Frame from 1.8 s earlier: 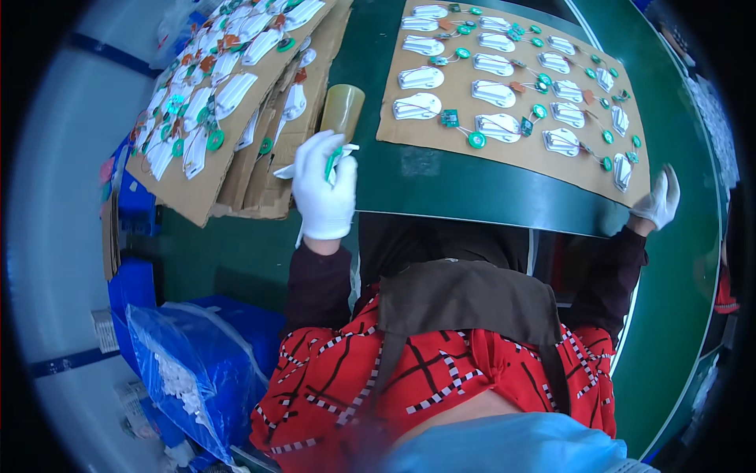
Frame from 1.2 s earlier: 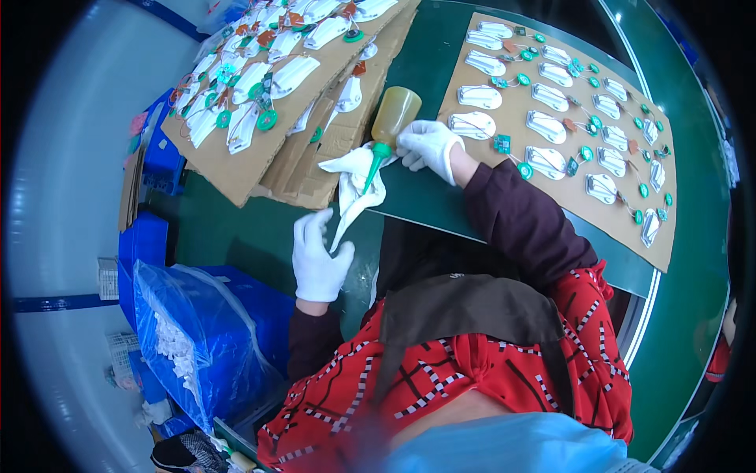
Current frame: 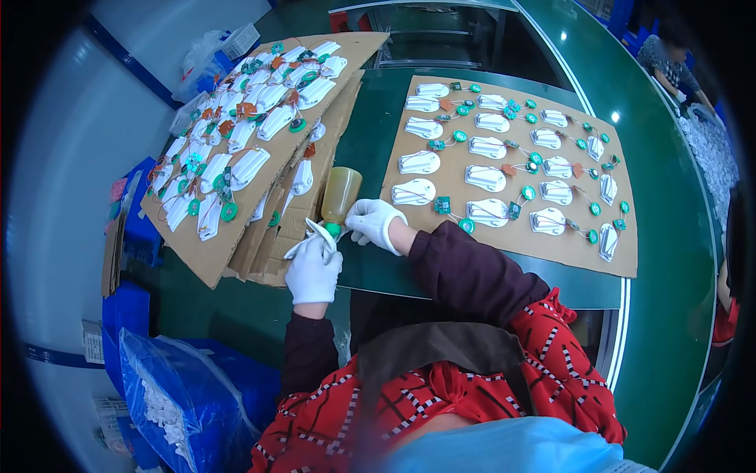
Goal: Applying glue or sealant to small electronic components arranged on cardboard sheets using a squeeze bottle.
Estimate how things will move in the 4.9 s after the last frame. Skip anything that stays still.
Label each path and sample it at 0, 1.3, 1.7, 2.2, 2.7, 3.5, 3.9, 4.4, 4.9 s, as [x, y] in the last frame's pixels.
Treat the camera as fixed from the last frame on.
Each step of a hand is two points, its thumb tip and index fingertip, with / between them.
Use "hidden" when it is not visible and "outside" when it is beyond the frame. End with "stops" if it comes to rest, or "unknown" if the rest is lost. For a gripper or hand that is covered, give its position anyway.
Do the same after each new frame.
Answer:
amber glue squeeze bottle with green nozzle: [340, 197] [358, 183] [355, 183] [368, 173] [494, 89] [613, 104] [649, 131] [666, 144] [667, 140]
white wiping cloth: [314, 239] [299, 257] [312, 250] [324, 243] [321, 226] [330, 227] stops
left hand: [333, 252]/[323, 243] [344, 249]/[336, 249] [345, 253]/[337, 256] [351, 252]/[341, 255] [335, 245]/[328, 241] [329, 217]/[324, 207] [352, 102]/[351, 99] [333, 82]/[335, 73] [372, 115]/[369, 97]
right hand: [347, 220]/[346, 225] [369, 187]/[360, 180] [364, 190]/[360, 178] [369, 180]/[369, 170] [501, 83]/[487, 76] [624, 104]/[602, 88] [664, 140]/[641, 108] [682, 162]/[651, 120] [677, 148]/[664, 120]

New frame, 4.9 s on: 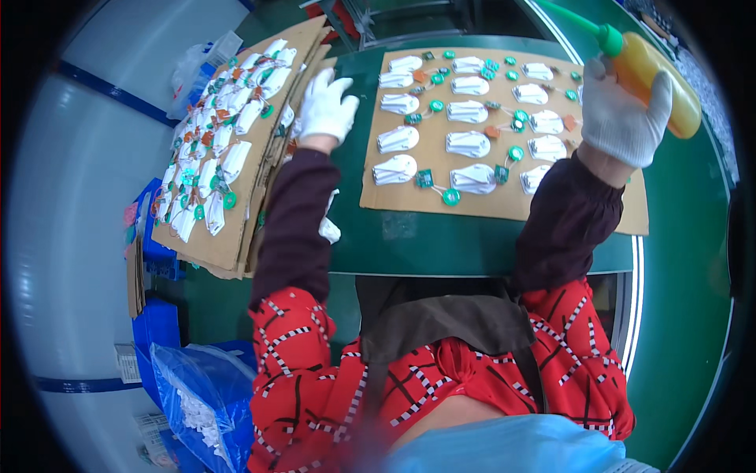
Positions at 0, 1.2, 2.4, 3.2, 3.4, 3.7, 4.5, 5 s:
amber glue squeeze bottle with green nozzle: [650, 78] [502, 116] [496, 123] [437, 121] [435, 122] [432, 125] [428, 126] [425, 121]
white plastic component with wired circuit board: [395, 170] [407, 158] [409, 157] [397, 163] stops
left hand: [349, 100]/[345, 84] [408, 180]/[405, 171] [398, 188]/[404, 181] [394, 195]/[399, 188] stops
right hand: [662, 85]/[645, 59] [501, 128]/[492, 113] [491, 133]/[482, 118] [415, 141]/[419, 113] [413, 143]/[418, 113] [410, 147]/[415, 112] [405, 149]/[412, 108] [410, 139]/[414, 97]

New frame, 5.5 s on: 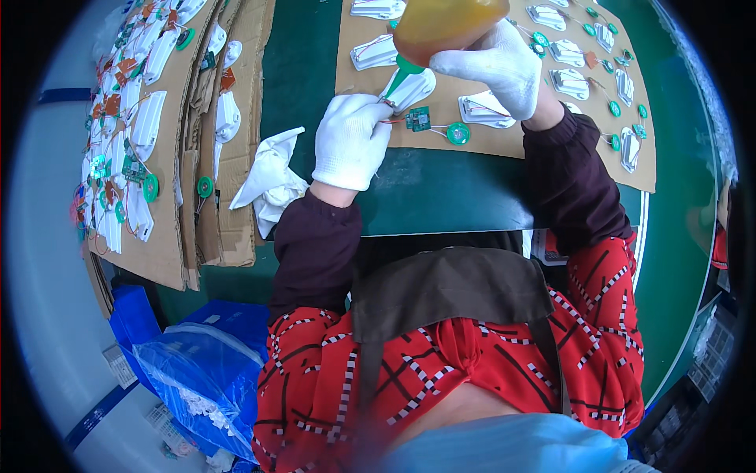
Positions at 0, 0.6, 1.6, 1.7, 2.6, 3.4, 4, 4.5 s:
amber glue squeeze bottle with green nozzle: [446, 26] [453, 26] [459, 28] [456, 29] [463, 25] stops
right hand: [433, 64]/outside [429, 60]/[436, 1] [432, 63]/[435, 28] [430, 69]/[428, 33] [436, 54]/[436, 27] [435, 58]/[436, 28] [437, 63]/[439, 21] [435, 57]/[433, 28]

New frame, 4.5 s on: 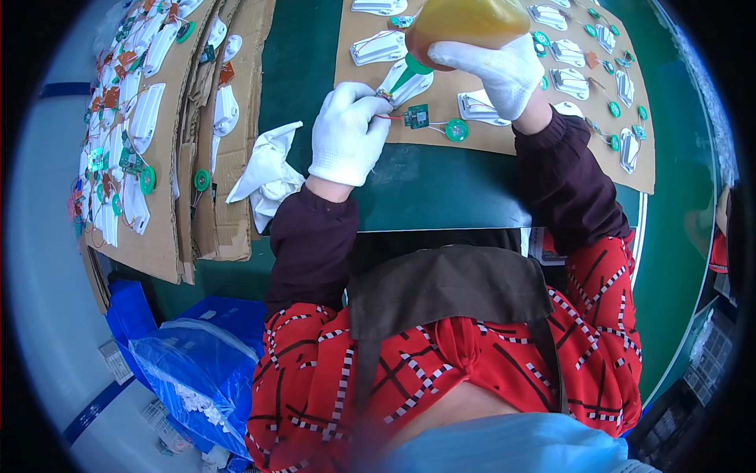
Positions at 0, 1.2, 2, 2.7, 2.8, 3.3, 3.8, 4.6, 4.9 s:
amber glue squeeze bottle with green nozzle: [464, 22] [457, 24] [652, 42] outside outside outside outside outside outside
white plastic component with wired circuit board: [378, 47] [378, 47] [378, 47] [398, 46] [393, 45] [406, 50] stops
left hand: [384, 117]/[385, 111] [351, 110]/[366, 102] [347, 47]/[347, 37] [375, 38]/[361, 37] [368, 36]/[359, 36] [372, 39]/[369, 35] stops
right hand: [435, 53]/[434, 24] [419, 60]/[424, 28] unknown

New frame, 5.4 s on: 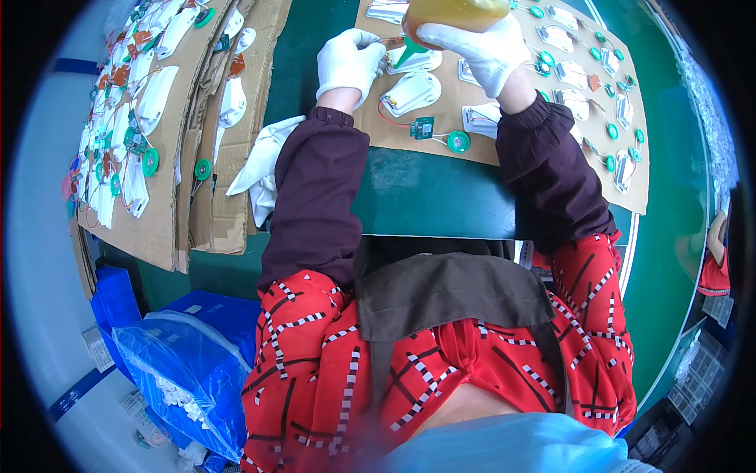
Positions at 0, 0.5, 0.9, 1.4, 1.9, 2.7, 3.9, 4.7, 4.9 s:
amber glue squeeze bottle with green nozzle: [454, 13] [628, 11] [659, 37] [633, 21] outside outside outside stops
white plastic component with wired circuit board: [386, 11] [386, 11] [391, 13] [394, 16] [395, 16] [398, 15] [404, 16] stops
left hand: [382, 49]/[378, 44] [371, 33]/[356, 32] [361, 3]/outside [388, 18]/[373, 10] [366, 6]/[363, 2] [375, 11]/[369, 11] [375, 12]/[376, 6] stops

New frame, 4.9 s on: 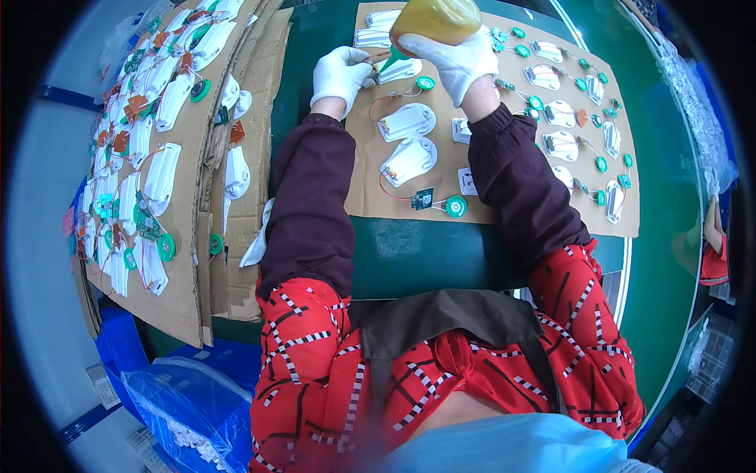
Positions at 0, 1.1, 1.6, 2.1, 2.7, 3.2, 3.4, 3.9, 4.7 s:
amber glue squeeze bottle with green nozzle: [435, 21] [438, 20] [431, 21] [429, 22] [484, 6] [622, 30] [626, 40] [642, 49] [522, 2]
white plastic component with wired circuit board: [372, 38] [372, 38] [372, 38] [372, 38] [372, 38] [373, 40] [374, 43] [374, 42] [393, 50]
left hand: [369, 66]/[369, 59] [371, 68]/[369, 62] [372, 68]/[369, 63] [374, 69]/[368, 65] [367, 65]/[362, 60] [350, 46]/[347, 34] [361, 45]/[361, 34] [364, 48]/[356, 42] [367, 34]/[363, 34]
right hand: [406, 41]/[422, 20] [409, 38]/[425, 16] [399, 45]/[418, 20] [395, 48]/[418, 21] [467, 3]/outside [637, 33]/[625, 12] [634, 43]/[621, 23] [651, 43]/[641, 23] outside

